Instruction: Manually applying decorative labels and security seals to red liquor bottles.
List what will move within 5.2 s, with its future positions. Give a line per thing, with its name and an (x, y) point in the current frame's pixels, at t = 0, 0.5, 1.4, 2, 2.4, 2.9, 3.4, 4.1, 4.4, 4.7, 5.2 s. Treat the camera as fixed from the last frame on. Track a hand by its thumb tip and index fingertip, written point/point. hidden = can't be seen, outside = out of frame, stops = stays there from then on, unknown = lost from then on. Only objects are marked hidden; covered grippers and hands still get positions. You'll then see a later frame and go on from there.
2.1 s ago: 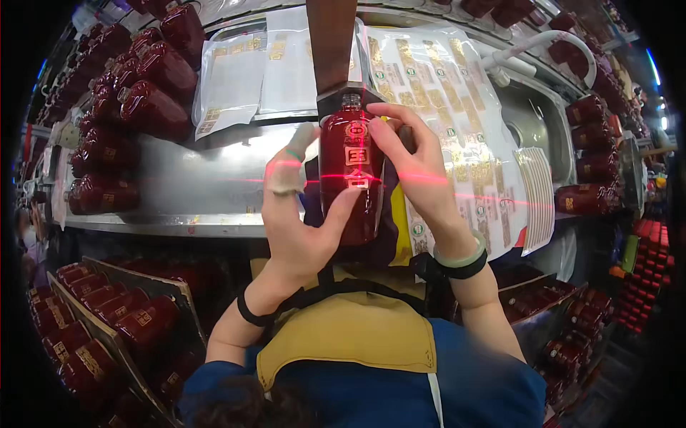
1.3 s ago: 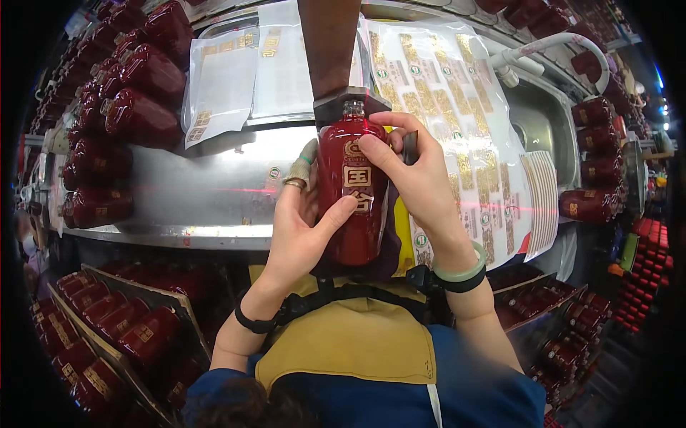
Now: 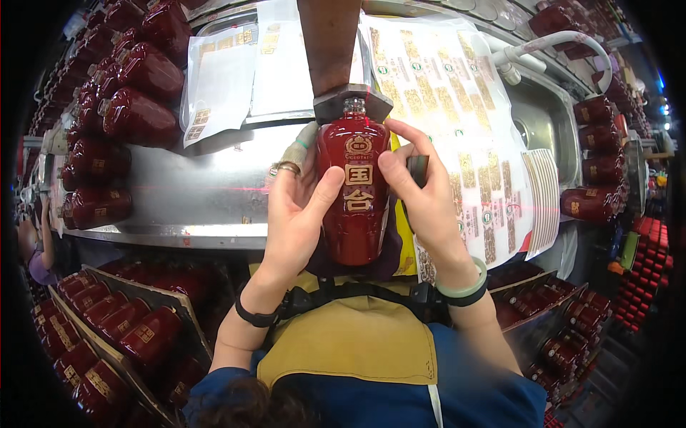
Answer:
dark green squeegee card: (418, 169) (413, 176) (414, 121) (410, 143) (410, 153) (345, 127) (399, 215) (477, 158) (500, 139) (523, 120) (451, 181)
gold band decal with round green emblem: hidden hidden hidden hidden hidden hidden hidden (481, 75) (491, 77) (504, 104) (384, 187)
left hand: (339, 170)/(318, 129) (349, 167)/(325, 127) (367, 176)/(328, 126) (340, 181)/(319, 135) (348, 186)/(322, 133) (217, 175)/(269, 134) (369, 246)/(372, 169) (297, 245)/(316, 141) (304, 226)/(320, 137) (436, 167)/(451, 100) (371, 176)/(359, 121)
right hand: (376, 159)/(385, 128) (365, 171)/(386, 127) (425, 119)/(425, 89) (390, 150)/(390, 114) (398, 150)/(405, 103) (367, 136)/(352, 120) (400, 217)/(410, 202) (498, 103)/(498, 101) (516, 99)/(518, 99) (511, 110)/(513, 101) (399, 198)/(402, 178)

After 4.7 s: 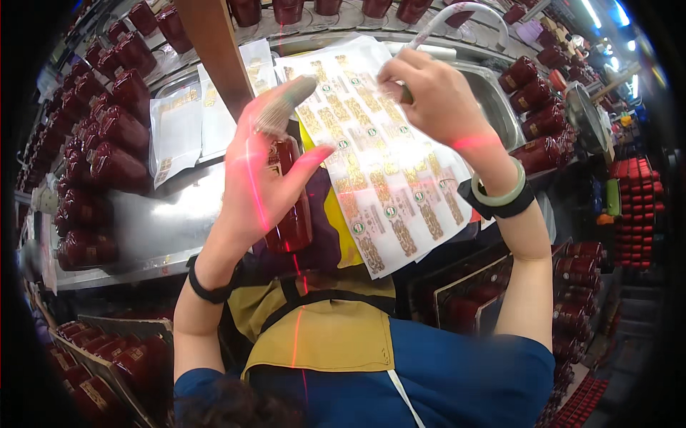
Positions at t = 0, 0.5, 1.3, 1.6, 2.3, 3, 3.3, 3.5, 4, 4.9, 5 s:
dark green squeegee card: (405, 94) (347, 159) (346, 195) (347, 196) (346, 197) (346, 197) (346, 197) (346, 197) (347, 197) (329, 210) (343, 192)
gold band decal with round green emblem: (384, 88) (285, 172) (290, 210) (291, 210) (292, 211) (292, 212) (291, 212) (292, 212) (292, 212) (295, 211) (297, 211)
left hand: (320, 148)/(313, 96) (261, 158)/(244, 124) (241, 214)/(243, 204) (259, 217)/(254, 206) stops
right hand: (392, 90)/(390, 82) (307, 184)/(310, 170) (315, 202)/(324, 199) (318, 205)/(325, 203) (318, 201)/(321, 200) (316, 201)/(321, 200) (316, 202)/(321, 202) (316, 202)/(322, 203) (316, 203)/(321, 201) (331, 197)/(322, 186) (343, 186)/(333, 177)

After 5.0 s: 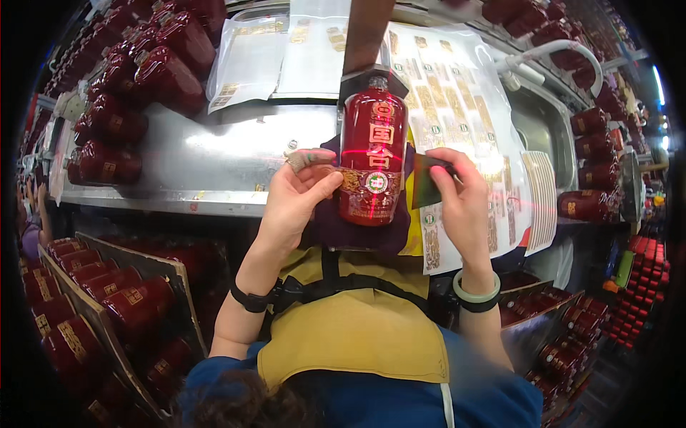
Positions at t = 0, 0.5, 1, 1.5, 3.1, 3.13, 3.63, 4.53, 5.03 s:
dark green squeegee card: (430, 179) (426, 181) (422, 183) (419, 185) (419, 176) (424, 177) (415, 178) (405, 201) (370, 224)
gold band decal with round green emblem: (374, 183) (378, 180) (358, 178) (365, 182) (359, 178) (358, 179) (372, 176) stops
left hand: (337, 178)/(330, 158) (371, 233)/(339, 162) (357, 219)/(343, 161) (359, 215)/(345, 168) (365, 212)/(336, 143) (366, 215)/(339, 143) (359, 187)/(351, 152) (365, 258)/(362, 192) (355, 210)/(334, 142)
right hand: (432, 173)/(424, 160) (369, 215)/(407, 152) (372, 226)/(403, 153) (382, 181)/(401, 142) (422, 170)/(425, 156) (425, 169)/(427, 153) (385, 190)/(394, 149) (418, 216)/(414, 211) (394, 238)/(388, 229)

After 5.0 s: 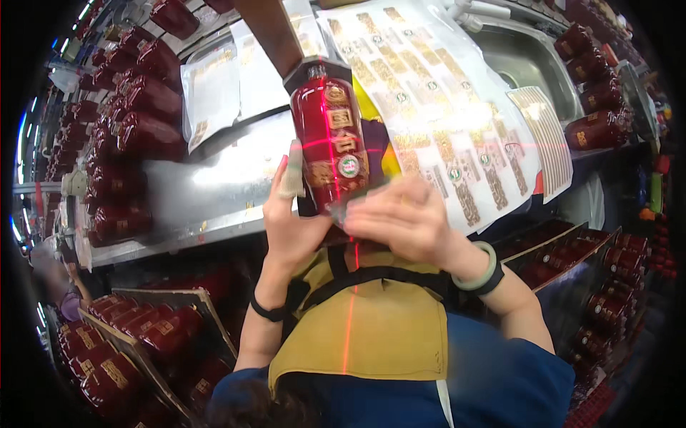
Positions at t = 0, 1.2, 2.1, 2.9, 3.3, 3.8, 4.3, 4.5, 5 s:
dark green squeegee card: (343, 212) (386, 181) (379, 176) (330, 192) (322, 204) (345, 152) (342, 254) (358, 166) (336, 232)
gold band decal with round green emblem: (345, 167) (339, 167) (340, 169) (347, 165) (335, 164) (331, 166) (339, 163) stops
left hand: (340, 201)/(296, 142) (330, 168)/(306, 132) (349, 196)/(303, 137) (356, 197)/(290, 147) (345, 195)/(289, 147) (338, 201)/(299, 149) (340, 198)/(296, 153) (341, 198)/(294, 155) (347, 197)/(289, 154)
right hand: (375, 220)/(360, 213) (388, 171)/(390, 147) (377, 168)/(379, 150) (354, 208)/(335, 201) (354, 208)/(338, 205) (361, 169)/(349, 169) (370, 248)/(355, 249) (387, 170)/(374, 167) (354, 226)/(340, 218)

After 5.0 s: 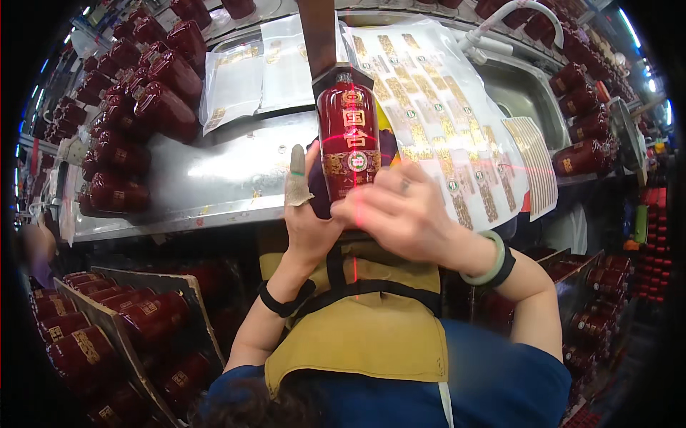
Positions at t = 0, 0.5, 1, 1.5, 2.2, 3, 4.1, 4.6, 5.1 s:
dark green squeegee card: (349, 221) (344, 220) (339, 218) (339, 188) (386, 166) (344, 191) (342, 162) (419, 83) (408, 123)
gold band decal with round green emblem: (356, 162) (344, 162) (347, 165) (346, 165) (334, 168) (350, 165) hidden (360, 168) (360, 168)
left hand: (355, 196)/(311, 147) (357, 197)/(307, 138) (352, 196)/(309, 140) (336, 193)/(316, 145) (348, 196)/(344, 152) (348, 195)/(315, 136) (346, 201)/(316, 148) (322, 195)/(281, 134) (264, 99)/(240, 109)
right hand: (366, 218)/(355, 208) (366, 231)/(354, 235) (362, 220)/(348, 220) (360, 203)/(353, 195) (390, 159)/(395, 141) (374, 194)/(360, 190) (359, 167)/(355, 153) (418, 82)/(424, 69) (409, 123)/(412, 108)

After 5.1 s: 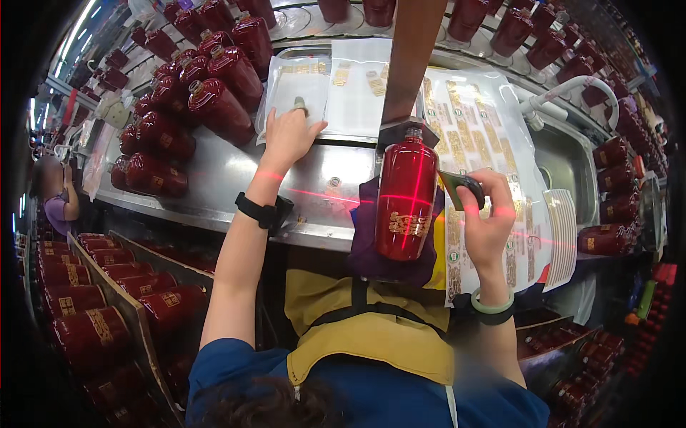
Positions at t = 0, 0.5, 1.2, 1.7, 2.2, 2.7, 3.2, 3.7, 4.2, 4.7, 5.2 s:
dark green squeegee card: (462, 190) (470, 208) (418, 270) (457, 194) (446, 194) stops
gold band decal with round green emblem: (407, 225) (407, 225) (422, 222) hidden hidden hidden hidden hidden hidden hidden hidden
square gold character decal: hidden hidden (369, 130) (410, 197) (407, 190) (409, 188) stops
left hand: (324, 120)/(298, 122) (328, 132)/(316, 112) (353, 136)/(360, 110) (396, 196)/(371, 149) (399, 184)/(390, 156) (400, 180)/(389, 153) (392, 171)/(390, 150) (406, 178)/(388, 148) (383, 164)/(383, 150) (401, 178)/(386, 150) (401, 178)/(384, 150)
right hand: (463, 190)/(469, 178) (473, 209)/(483, 194) (409, 258)/(405, 238) (429, 187)/(445, 161) (417, 184)/(431, 158) (417, 187)/(434, 157) (419, 190)/(435, 159) (419, 193)/(433, 158) (425, 186)/(434, 159) (418, 193)/(433, 159) (419, 195)/(432, 161)

